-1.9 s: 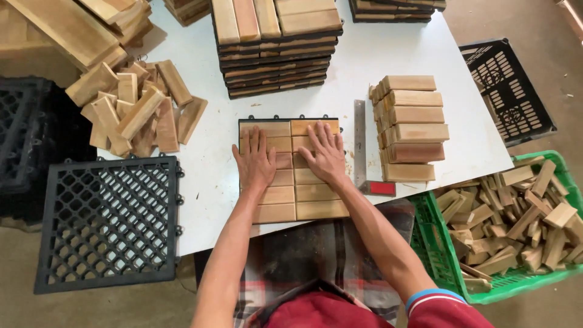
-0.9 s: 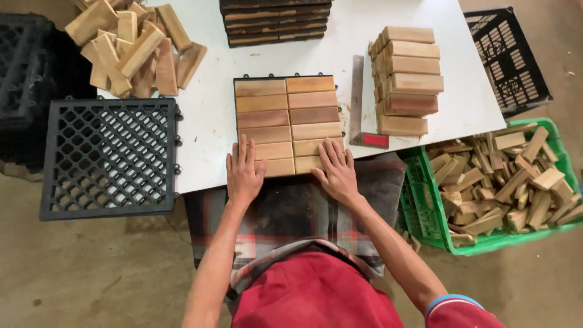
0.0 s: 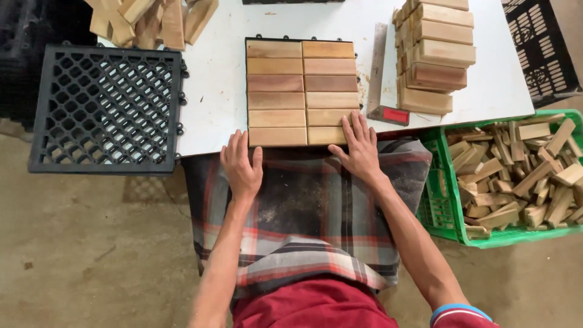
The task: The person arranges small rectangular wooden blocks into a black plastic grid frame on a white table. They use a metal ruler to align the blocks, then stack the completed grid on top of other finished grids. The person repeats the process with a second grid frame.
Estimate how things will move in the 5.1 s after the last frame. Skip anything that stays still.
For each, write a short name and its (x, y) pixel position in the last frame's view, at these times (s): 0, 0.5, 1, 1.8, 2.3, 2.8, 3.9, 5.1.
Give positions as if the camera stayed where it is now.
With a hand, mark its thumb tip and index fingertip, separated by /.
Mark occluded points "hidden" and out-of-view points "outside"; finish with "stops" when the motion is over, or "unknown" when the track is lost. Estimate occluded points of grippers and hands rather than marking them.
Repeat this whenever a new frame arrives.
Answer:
orange-yellow wooden block: (328, 50) (328, 50) (328, 50) (328, 50) (328, 50) (330, 52) (329, 83) (340, 61)
pinkish tan wooden block: (330, 67) (330, 67) (330, 67) (330, 67) (327, 68) (330, 68) (330, 90) hidden
left hand: (261, 148)/(246, 132) (308, 142)/(294, 116) (288, 110)/(284, 103) (289, 109)/(285, 96) stops
right hand: (328, 148)/(343, 118) (321, 155)/(339, 109) (321, 151)/(339, 109) (333, 87)/(339, 76) (323, 70)/(330, 60) (316, 58)/(317, 48) (332, 104)/(328, 75) (329, 70)/(345, 55)

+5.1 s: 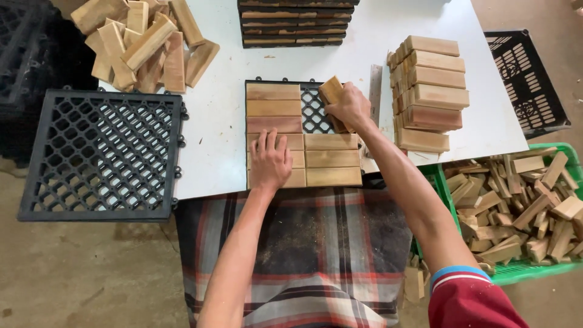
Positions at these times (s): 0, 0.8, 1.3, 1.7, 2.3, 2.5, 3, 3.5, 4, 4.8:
orange-yellow wooden block: (337, 100) (331, 101) (329, 103) (328, 104) (311, 102) (309, 106) stops
pinkish tan wooden block: hidden hidden hidden (337, 109) (325, 106) stops
left hand: (287, 151)/(284, 138) (286, 151)/(284, 138) (287, 151)/(284, 139) (286, 151)/(284, 139) (286, 150)/(283, 140) (286, 150)/(283, 139) (286, 151)/(284, 139) (287, 151)/(284, 138) (287, 150)/(284, 138) (277, 139)/(275, 134)
right hand: (326, 110)/(342, 95) (324, 103)/(340, 93) (319, 107)/(336, 97) (318, 107)/(336, 98) (298, 93)/(320, 89) (296, 111)/(315, 99) (320, 97)/(331, 82) (319, 105)/(334, 86) (313, 127)/(327, 90) (296, 194)/(296, 171)

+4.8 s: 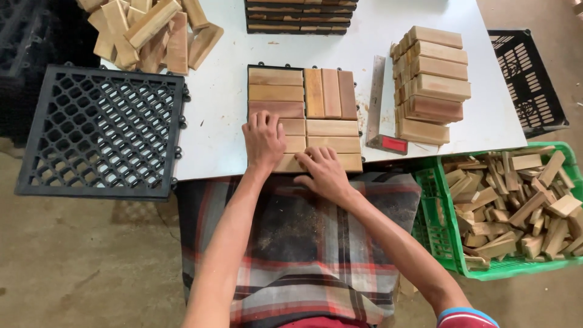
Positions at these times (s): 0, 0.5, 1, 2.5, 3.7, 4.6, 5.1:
light tan wooden block: (278, 128) (278, 128) (278, 128) (279, 134) (281, 140) (298, 152) (298, 150)
tan-brown wooden block: (279, 145) (279, 145) (279, 145) (342, 216) (328, 223) (273, 161) (276, 157)
pale wooden block: (281, 163) (279, 163) (277, 161) (338, 217) (330, 221) (268, 159) (278, 153)
left hand: (279, 126)/(278, 121) (259, 127)/(263, 129) (267, 151)/(263, 150) (274, 148)/(266, 128) (272, 155)/(269, 133) (288, 168)/(265, 170) (295, 166)/(277, 161)
right hand: (296, 182)/(297, 158) (298, 169)/(306, 156) (303, 169)/(303, 155) (345, 179)/(332, 189) (326, 192)/(317, 192) (288, 166)/(299, 144) (302, 145)/(301, 141)

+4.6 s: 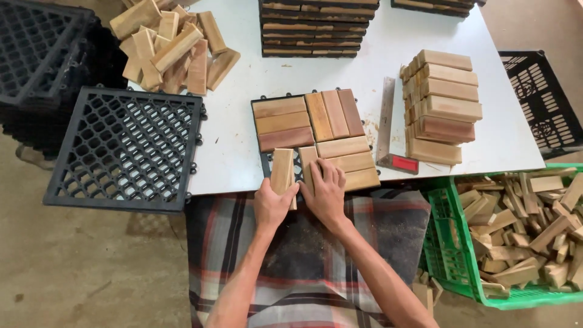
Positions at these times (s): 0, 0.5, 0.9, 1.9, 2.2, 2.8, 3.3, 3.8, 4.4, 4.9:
pinkish tan wooden block: (335, 114) (335, 114) (335, 114) (335, 114) (335, 114) (335, 114) (335, 114) (335, 114) (335, 114) (336, 127)
dark reddish-brown wooden block: (351, 112) (351, 112) (351, 112) (351, 112) (351, 112) (351, 112) (351, 112) (351, 112) (351, 112) (353, 130)
light tan wooden block: (310, 169) (311, 168) (311, 166) (311, 166) (311, 166) (308, 166) (308, 165) (308, 165) (308, 165) (294, 178)
tan-brown wooden block: (286, 178) (288, 174) (291, 172) (295, 172) (295, 172) (289, 169) (290, 169) (290, 169) (290, 169) (273, 176)
pale wooden block: (281, 176) (290, 170) (283, 169) (277, 176) (275, 174) (271, 170) (270, 170) (270, 170) (270, 170) (255, 173)
left hand: (300, 185)/(278, 186) (307, 183)/(289, 178) (294, 182)/(277, 170) (282, 187)/(269, 174) (312, 201)/(299, 161) (306, 202)/(296, 163) (307, 200)/(297, 163) (306, 199)/(296, 163) (307, 200)/(295, 164) (266, 195)/(246, 176)
right hand: (300, 183)/(311, 162) (314, 163)/(313, 159) (303, 171)/(309, 158) (304, 171)/(310, 159) (304, 171)/(309, 158) (309, 169)/(313, 153) (321, 137)/(326, 120) (301, 180)/(304, 158) (354, 185)/(369, 164) (338, 212)/(360, 185)

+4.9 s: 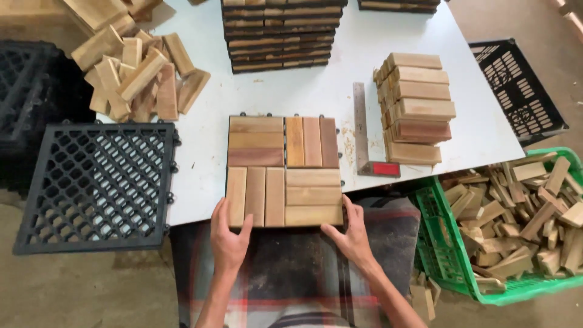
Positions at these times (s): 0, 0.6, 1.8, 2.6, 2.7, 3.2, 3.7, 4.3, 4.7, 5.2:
black plastic grid frame filled with wooden blocks: (285, 169) (276, 191) (280, 170) stops
metal square ruler with red handle: (362, 137) (362, 137) (356, 148) (296, 164) (292, 168) (289, 166) (289, 168) (291, 168) (290, 165) (278, 158)
orange-yellow wooden block: (294, 142) (281, 160) (282, 139) stops
pinkish tan wooden block: (312, 142) (298, 157) (299, 136) stops
dark reddish-brown wooden block: (329, 143) (315, 155) (315, 133) stops
light tan wooden block: (275, 197) (272, 222) (276, 197) stops
tan-brown wooden block: (255, 197) (252, 226) (256, 202) stops
pale wooden block: (236, 196) (231, 229) (233, 212) stops
left hand: (249, 217)/(227, 200) (239, 232)/(215, 216) (232, 181)/(224, 172) (235, 175)/(195, 156) (238, 174)/(211, 156) (232, 173)/(233, 173) (233, 177)/(235, 176) (228, 182)/(230, 181) (226, 178)/(228, 177) (215, 169)/(219, 167)
right hand: (324, 226)/(344, 196) (318, 246)/(330, 202) (381, 185)/(393, 173) (359, 168)/(355, 168) (343, 163)/(338, 160) (342, 144)/(335, 142) (335, 151)/(335, 148) (337, 154)/(336, 148) (332, 151)/(333, 147) (330, 147)/(330, 144)

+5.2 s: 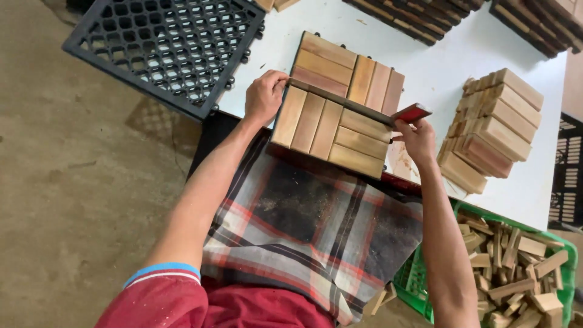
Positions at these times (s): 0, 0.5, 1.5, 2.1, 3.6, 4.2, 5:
metal square ruler with red handle: (350, 104) (352, 106) (353, 108) (343, 136) (340, 122) (342, 120) (356, 119)
left hand: (285, 81)/(289, 81) (285, 85)/(291, 83) (292, 80)/(291, 85) (335, 59)/(335, 60) (345, 79)/(356, 62) (339, 79)/(353, 58) (338, 82)/(353, 58)
right hand: (399, 122)/(399, 119) (400, 124)/(399, 122) (397, 125)/(397, 123) (354, 190)/(359, 186) (326, 172)/(328, 165) (335, 165)/(338, 157) (346, 173)/(354, 161)

